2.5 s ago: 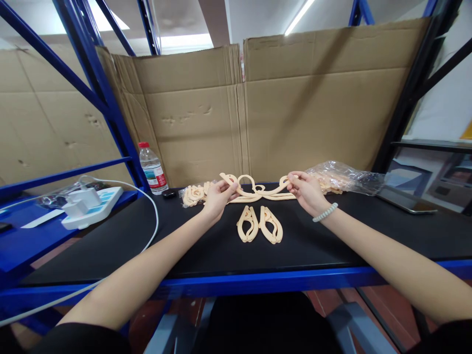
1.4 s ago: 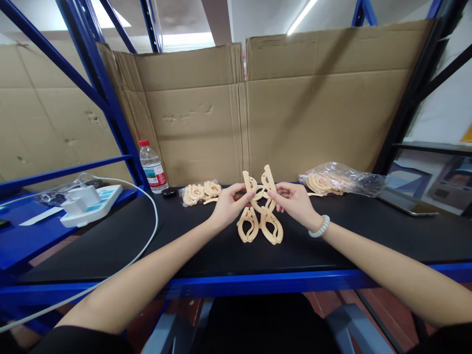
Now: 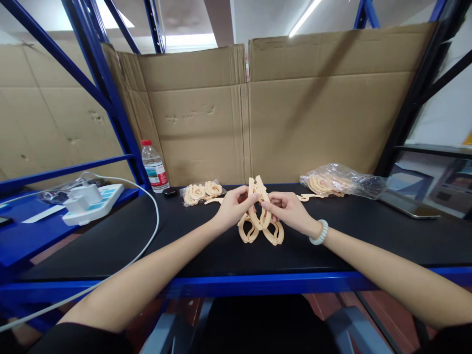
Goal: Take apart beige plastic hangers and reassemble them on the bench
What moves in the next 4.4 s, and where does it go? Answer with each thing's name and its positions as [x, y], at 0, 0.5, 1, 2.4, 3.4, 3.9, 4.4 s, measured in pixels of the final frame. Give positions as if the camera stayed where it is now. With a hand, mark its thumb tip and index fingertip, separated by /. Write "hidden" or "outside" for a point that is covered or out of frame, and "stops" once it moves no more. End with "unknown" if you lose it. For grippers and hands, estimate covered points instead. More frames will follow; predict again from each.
beige folding plastic hanger: [259, 204] [256, 212] [224, 223] [233, 226] stops
left hand: [262, 196]/[260, 197] [262, 194]/[259, 196] [239, 213]/[229, 210] [235, 219]/[236, 214] [237, 214]/[239, 214] [240, 222]/[244, 211] [227, 248]/[250, 215]
right hand: [261, 205]/[264, 211] [257, 212]/[264, 220] [275, 185]/[272, 197] [277, 225]/[268, 212] [276, 221]/[269, 212] [282, 230]/[268, 209] [291, 251]/[266, 211]

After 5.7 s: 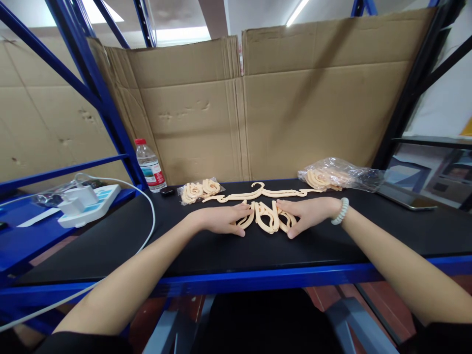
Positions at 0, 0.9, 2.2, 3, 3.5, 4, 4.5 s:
left hand: [245, 236]/[256, 212] [253, 235]/[264, 216] [237, 198]/[237, 200] [229, 186]/[232, 187] [234, 189]/[234, 189] [233, 189]/[232, 189] [230, 183]/[226, 185]
right hand: [290, 240]/[271, 206] [289, 225]/[275, 203] [291, 197]/[290, 197] [297, 183]/[292, 182] [293, 175]/[290, 174] [285, 178]/[288, 174] [284, 179]/[288, 177]

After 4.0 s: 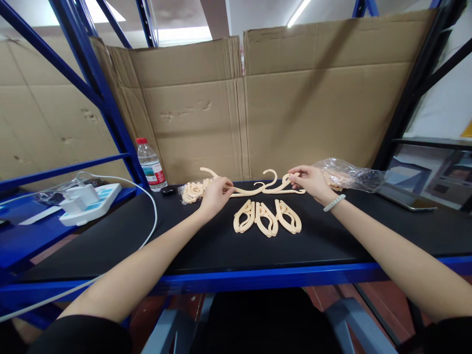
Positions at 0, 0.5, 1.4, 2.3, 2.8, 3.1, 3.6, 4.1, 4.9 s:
beige folding plastic hanger: [263, 189] [260, 188] [258, 184] [258, 178] [258, 176] [258, 178] [258, 200] [261, 209] [262, 206]
left hand: [234, 188]/[233, 188] [230, 182]/[227, 184] [233, 185]/[230, 187] [233, 186]/[229, 183] [233, 182]/[224, 176] [233, 180]/[227, 177] [245, 185]/[243, 183] [256, 196]/[252, 190] [259, 196]/[254, 192]
right hand: [285, 178]/[288, 174] [284, 179]/[289, 177] [288, 174]/[294, 174] [291, 172]/[295, 172] [291, 171]/[296, 172] [291, 171]/[295, 171] [282, 175]/[282, 176] [270, 187]/[267, 184] [261, 199]/[266, 201]

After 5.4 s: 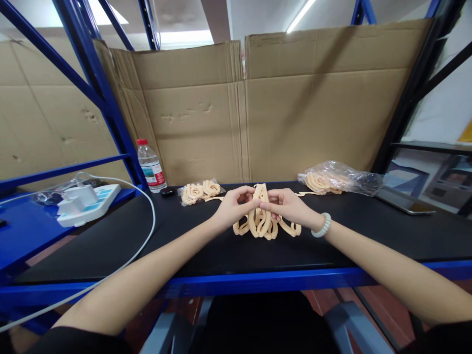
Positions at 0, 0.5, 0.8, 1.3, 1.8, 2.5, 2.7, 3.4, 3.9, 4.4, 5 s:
beige folding plastic hanger: [240, 226] [240, 226] [240, 226] [240, 226] [240, 226] [250, 222] [251, 222] [252, 212] [248, 214] stops
beige folding plastic hanger: [271, 230] [271, 230] [271, 230] [271, 230] [271, 230] [271, 230] [270, 225] [270, 218] stops
beige folding plastic hanger: [291, 226] [291, 226] [291, 226] [291, 226] [291, 226] [293, 219] [292, 218] [290, 216] stops
beige folding plastic hanger: [260, 211] [261, 214] [261, 218] [226, 207] [227, 222] hidden hidden hidden [229, 218] stops
left hand: [263, 202]/[261, 197] [263, 199]/[261, 198] [264, 198]/[257, 201] [236, 191]/[229, 193] [240, 211]/[232, 210] [256, 240]/[260, 210] [258, 241]/[259, 209] [253, 211]/[252, 197] [232, 197]/[234, 196] [231, 197]/[232, 198] [226, 193]/[229, 193]
right hand: [258, 206]/[259, 208] [256, 207]/[265, 212] [254, 208]/[259, 212] [274, 182]/[268, 196] [276, 180]/[273, 193] [277, 224]/[267, 205] [273, 238]/[262, 213] [275, 212]/[267, 198] [291, 193]/[290, 192] [290, 194]/[291, 197] [295, 193]/[296, 194]

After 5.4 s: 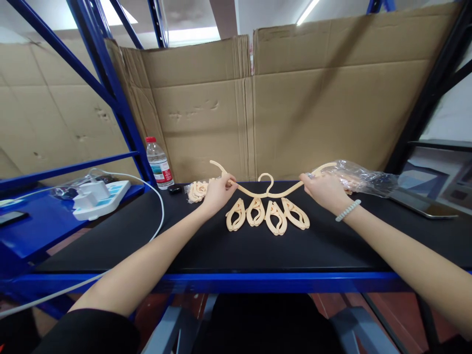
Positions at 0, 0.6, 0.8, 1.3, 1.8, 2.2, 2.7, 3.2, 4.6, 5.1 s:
beige folding plastic hanger: [266, 195] [262, 192] [266, 192] [265, 188] [265, 186] [269, 205] [268, 204] [269, 203] [268, 213] [253, 205]
left hand: [235, 185]/[236, 184] [234, 180]/[230, 176] [238, 181]/[233, 178] [236, 180]/[224, 170] [239, 179]/[236, 177] [258, 187]/[252, 180] [260, 189]/[256, 180] [264, 189]/[260, 181] [269, 194]/[266, 187] [253, 183]/[252, 185]
right hand: [308, 183]/[306, 184] [292, 180]/[293, 175] [295, 178]/[302, 173] [296, 176]/[298, 171] [296, 175]/[299, 175] [284, 180]/[284, 174] [272, 196]/[272, 199] [273, 197]/[276, 200] [266, 205]/[265, 208] [279, 188]/[272, 200]

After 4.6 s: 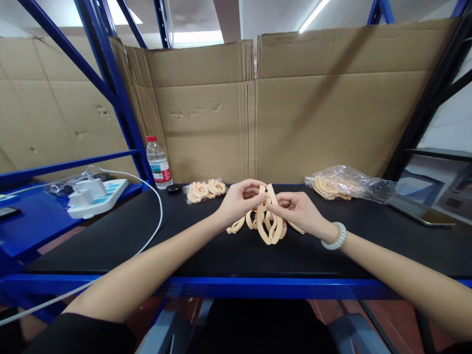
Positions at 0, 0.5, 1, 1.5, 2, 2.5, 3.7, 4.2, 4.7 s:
beige folding plastic hanger: [251, 220] [251, 220] [251, 220] [251, 220] [251, 220] [268, 196] [267, 190] stops
beige folding plastic hanger: [277, 224] [277, 224] [277, 224] [277, 224] [278, 220] [282, 204] [281, 197] stops
beige folding plastic hanger: [235, 225] [235, 225] [235, 225] [235, 225] [247, 212] [254, 195] stops
beige folding plastic hanger: [269, 216] [253, 208] [218, 217] [224, 219] [227, 207] [239, 194] stops
empty clear plastic bag: [357, 183] [357, 183] [357, 183] [357, 183] [357, 183] [357, 183] [357, 183] [354, 183] [301, 169]
left hand: [270, 196]/[267, 189] [254, 185]/[253, 187] [229, 205]/[226, 205] [234, 202]/[229, 201] [259, 228]/[258, 207] [265, 209]/[264, 196] [265, 238]/[274, 234] [257, 227]/[263, 224] [256, 203]/[256, 196]
right hand: [267, 208]/[266, 211] [280, 191]/[273, 203] [293, 182]/[288, 193] [294, 188]/[291, 196] [278, 239]/[269, 213] [279, 218]/[274, 200] [372, 172]/[361, 162] [364, 178]/[363, 173] [300, 189]/[297, 188]

